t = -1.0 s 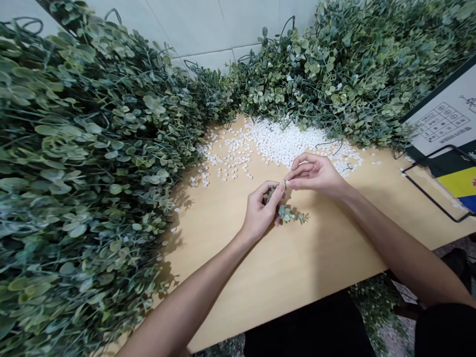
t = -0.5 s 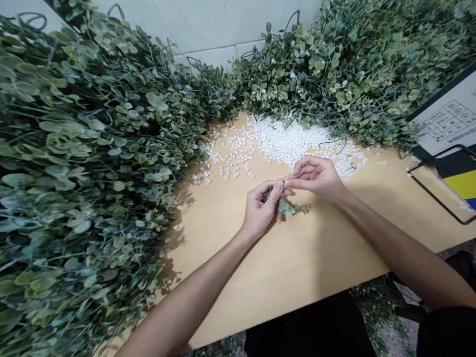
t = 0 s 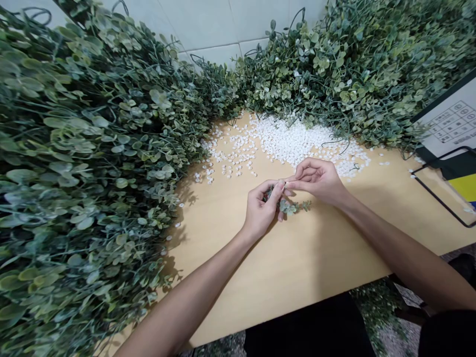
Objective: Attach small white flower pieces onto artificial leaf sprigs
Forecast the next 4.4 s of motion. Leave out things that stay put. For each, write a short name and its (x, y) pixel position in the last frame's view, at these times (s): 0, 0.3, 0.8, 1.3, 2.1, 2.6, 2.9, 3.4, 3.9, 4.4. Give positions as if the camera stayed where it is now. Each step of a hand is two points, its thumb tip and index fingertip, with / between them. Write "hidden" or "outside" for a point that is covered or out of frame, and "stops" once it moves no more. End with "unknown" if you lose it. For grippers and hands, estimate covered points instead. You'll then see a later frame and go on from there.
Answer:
green artificial leaf sprig: (283, 203) (284, 203) (286, 205) (286, 194) (282, 187) (285, 188) (284, 188) (284, 197) (281, 201) (280, 200)
small white flower piece: (286, 184) (285, 184) (286, 187) (285, 178) hidden hidden hidden hidden hidden (273, 179)
small white flower piece: hidden hidden hidden hidden hidden (296, 164) (300, 159) (296, 168) (292, 176) (291, 180)
left hand: (286, 184)/(290, 190) (284, 184)/(288, 190) (288, 188)/(289, 195) (286, 185)/(288, 186) (292, 191)/(281, 189) (288, 184)/(284, 186) (295, 190)/(287, 186) (288, 184)/(288, 191) stops
right hand: (288, 190)/(297, 177) (286, 189)/(296, 179) (291, 196)/(297, 183) (301, 164)/(304, 163) (302, 169)/(297, 169) (301, 169)/(296, 170) (304, 163)/(301, 163) (298, 172)/(300, 164) (296, 178)/(296, 172) (295, 184)/(296, 174)

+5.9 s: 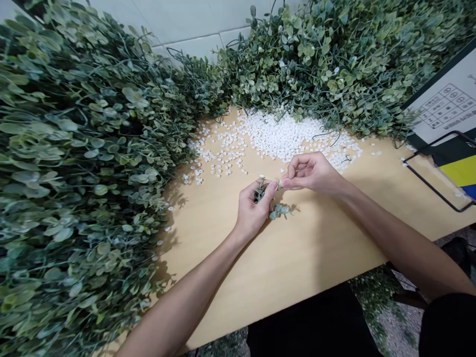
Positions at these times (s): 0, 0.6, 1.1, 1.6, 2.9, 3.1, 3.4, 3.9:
green artificial leaf sprig: (270, 200) (272, 195) (279, 196) (263, 189) (263, 184) (263, 185) (266, 184) (261, 186)
small white flower piece: (280, 183) (273, 178) hidden hidden hidden hidden hidden hidden
small white flower piece: hidden hidden hidden (271, 155) (281, 168) (281, 169) (281, 168) (279, 172)
left hand: (278, 183)/(277, 191) (276, 184)/(275, 185) (298, 204)/(290, 195) (288, 191)/(266, 183) (276, 181)/(278, 183) (281, 184)/(276, 184) (281, 185)/(270, 182) (274, 179)/(273, 185)
right hand: (283, 192)/(290, 179) (285, 168)/(289, 162) (288, 167)/(282, 165) (277, 158)/(270, 157) (283, 170)/(288, 163) stops

